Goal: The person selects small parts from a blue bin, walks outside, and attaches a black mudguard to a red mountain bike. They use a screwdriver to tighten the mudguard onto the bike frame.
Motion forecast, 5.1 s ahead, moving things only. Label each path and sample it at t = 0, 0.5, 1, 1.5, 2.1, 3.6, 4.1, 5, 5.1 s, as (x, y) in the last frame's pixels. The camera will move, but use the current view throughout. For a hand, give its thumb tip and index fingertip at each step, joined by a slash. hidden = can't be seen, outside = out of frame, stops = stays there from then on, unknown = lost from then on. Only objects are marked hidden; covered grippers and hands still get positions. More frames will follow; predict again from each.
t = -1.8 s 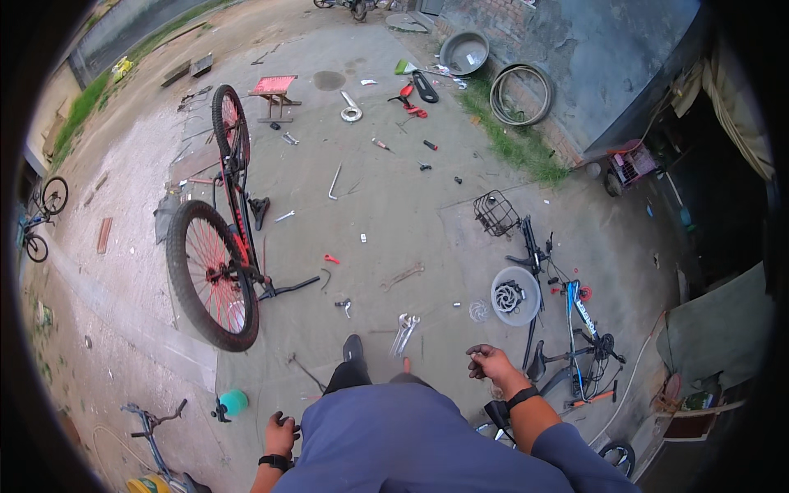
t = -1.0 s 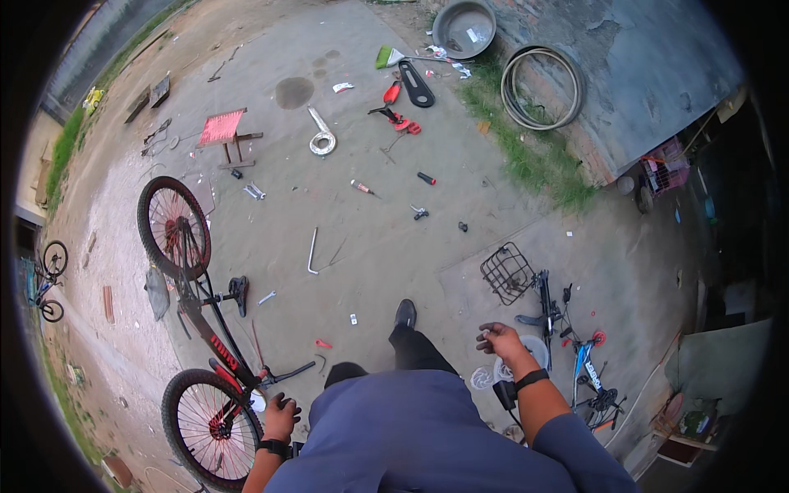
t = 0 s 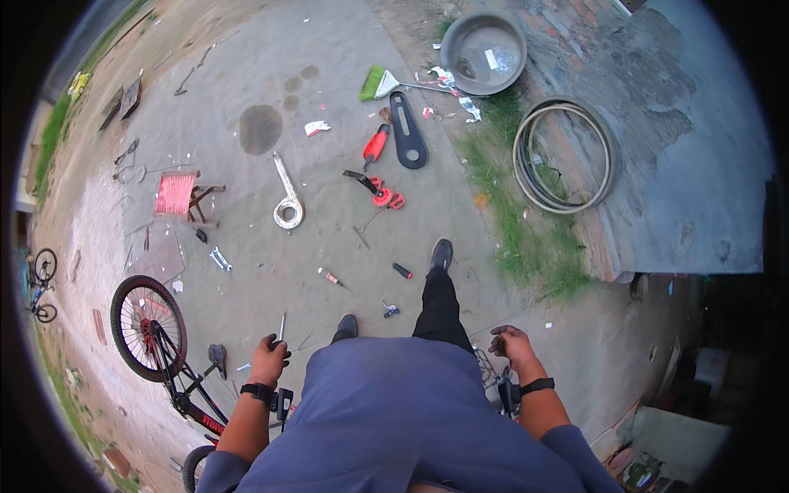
black plastic chain guard: (408, 131) (408, 131) (408, 131) (408, 131) (404, 143) (352, 163) (287, 284) (192, 334) (178, 335)
left hand: (283, 344)/(275, 334) (345, 331)/(331, 330) (364, 262)/(354, 266) (413, 224)/(414, 232) (393, 217)/(395, 226) (423, 159)/(401, 169) (378, 306)/(347, 303) (235, 418)/(232, 389) (220, 418)/(218, 388)
right hand: (501, 337)/(493, 333) (541, 199)/(532, 198) (478, 152)/(476, 158) (444, 158)/(446, 158) (429, 171)/(435, 169) (385, 135)/(385, 136) (324, 210)/(330, 210) (142, 243)/(153, 248) (135, 247)/(141, 249)

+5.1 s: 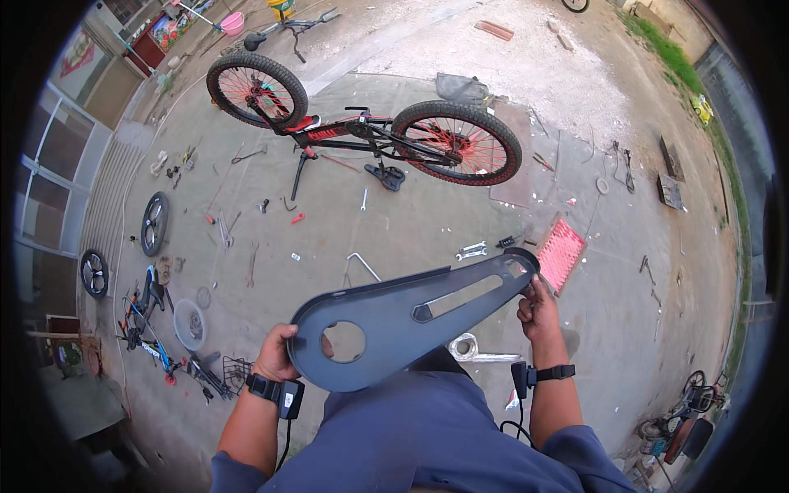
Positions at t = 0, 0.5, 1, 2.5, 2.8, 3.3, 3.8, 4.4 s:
black plastic chain guard: (404, 320) (413, 242) (397, 191) (405, 191) (406, 197) (406, 195) (412, 189) (409, 188)
left hand: (289, 324)/(325, 326) (320, 206)/(344, 214) (335, 160)/(350, 165) (360, 155)/(373, 160) (364, 155)/(377, 161) (364, 151)/(377, 157) (364, 150)/(368, 161) (355, 144)/(361, 150)
right hand: (537, 277)/(529, 279) (517, 227)/(522, 224) (453, 200)/(459, 205) (476, 208)/(481, 201) (483, 205)/(490, 202) (482, 204)/(485, 206) (486, 197)/(481, 199) (473, 207)/(472, 210)

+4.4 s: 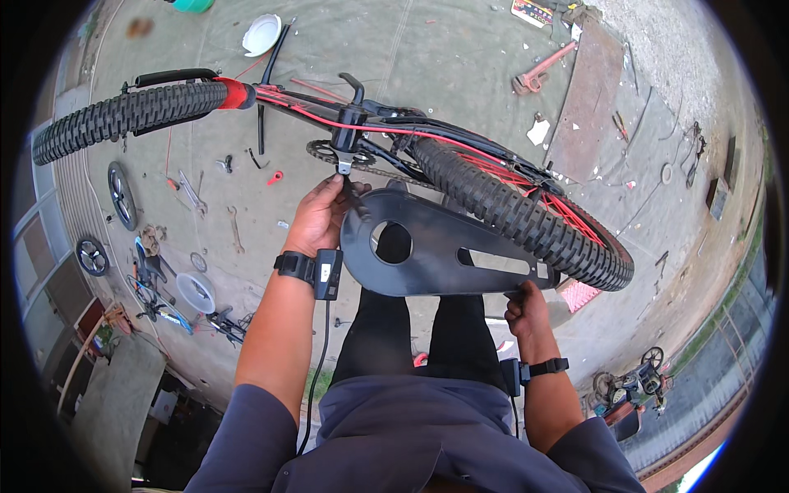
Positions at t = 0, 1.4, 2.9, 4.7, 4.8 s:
black plastic chain guard: (438, 249) (392, 216) (391, 189) (394, 184) (388, 181)
black bicycle crank arm: (354, 197) (337, 199) stops
left hand: (337, 176)/(350, 180) (273, 167)/(298, 165) (288, 147)/(313, 149) stops
right hand: (523, 281)/(520, 287) (512, 240)/(492, 254) (493, 226)/(479, 222) (493, 205)/(480, 210) (494, 206)/(481, 212)

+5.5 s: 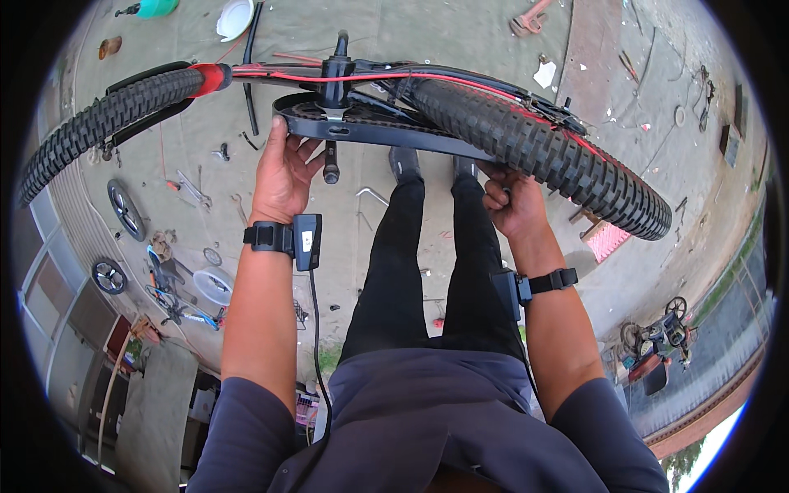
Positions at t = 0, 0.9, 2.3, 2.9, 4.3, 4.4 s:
black plastic chain guard: (385, 133) (385, 140) (385, 141) (405, 114) (418, 90) (416, 89)
left hand: (275, 119)/(302, 114) (276, 124)/(295, 113) (273, 122)/(294, 115) (301, 188)/(312, 177) (357, 106)/(357, 86) (355, 105)/(356, 84)
right hand: (512, 155)/(502, 163) (514, 155)/(502, 166) (517, 156)/(502, 168) (529, 141)/(501, 156) (542, 135)/(506, 144) (542, 135)/(506, 145)

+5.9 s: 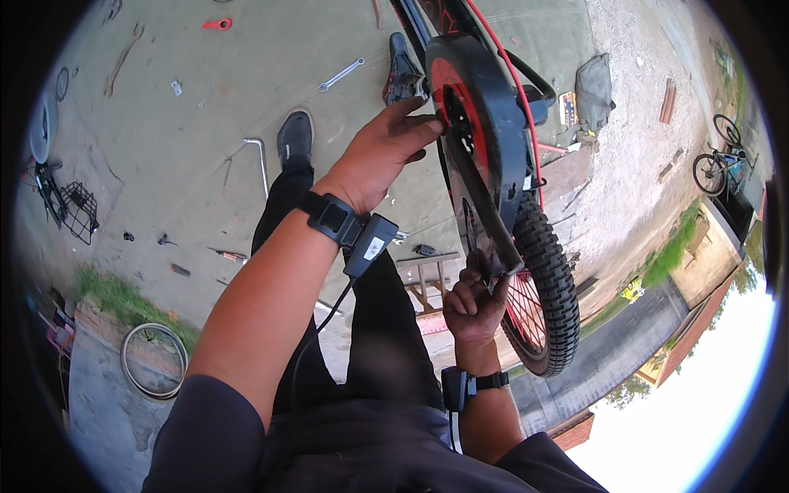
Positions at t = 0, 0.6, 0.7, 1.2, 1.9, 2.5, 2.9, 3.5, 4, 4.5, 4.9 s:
black plastic chain guard: (483, 160) (477, 162) (476, 164) (472, 166) (467, 166) (463, 168) (475, 172) stops
small metal washer and screws: hidden hidden hidden hidden hidden hidden hidden (432, 335) (362, 372) hidden hidden
left hand: (435, 123)/(420, 105) (438, 145)/(428, 121) (438, 144)/(430, 119) (437, 139)/(435, 122) (436, 140)/(431, 120) (427, 147)/(416, 127) (361, 239)/(352, 208) (249, 345)/(241, 324) (195, 371)/(191, 351) (153, 368)/(153, 348) (137, 363)/(144, 346)
right hand: (509, 269)/(484, 256) (502, 267)/(480, 263) (502, 268)/(476, 262) (506, 270)/(470, 252) (504, 267)/(465, 247) (502, 269)/(460, 248) (437, 291)/(419, 299) (433, 334)/(422, 329) (357, 376)/(347, 362) (259, 318)/(250, 288) unknown

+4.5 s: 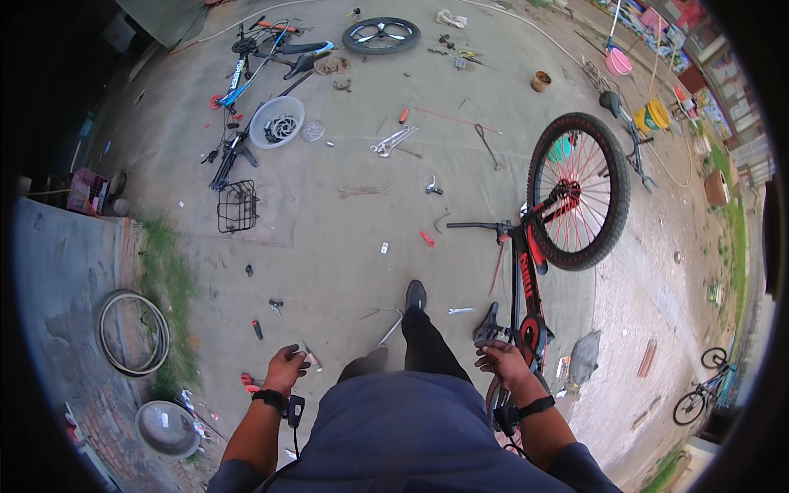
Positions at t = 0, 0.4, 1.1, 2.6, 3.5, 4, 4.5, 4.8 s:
orange-handled screwdriver: (404, 115) (404, 115) (404, 115) (374, 109) (326, 111) (271, 163) (304, 233) (354, 251)
small metal washer and screws: hidden hidden hidden hidden (370, 96) (326, 66) (284, 67) (287, 120)
left hand: (302, 355)/(297, 348) (300, 342)/(297, 341) (270, 238)/(270, 245) (301, 189)/(299, 200) (329, 127)/(332, 130) (279, 172)/(281, 179) (309, 238)/(314, 247) (355, 246)/(363, 255)
right hand: (484, 350)/(477, 345) (481, 237)/(473, 237) (412, 130)/(408, 134) (381, 120)/(383, 130) (368, 94)/(364, 100) (333, 48)/(321, 72) (281, 60)/(279, 75) (278, 117)/(283, 122)

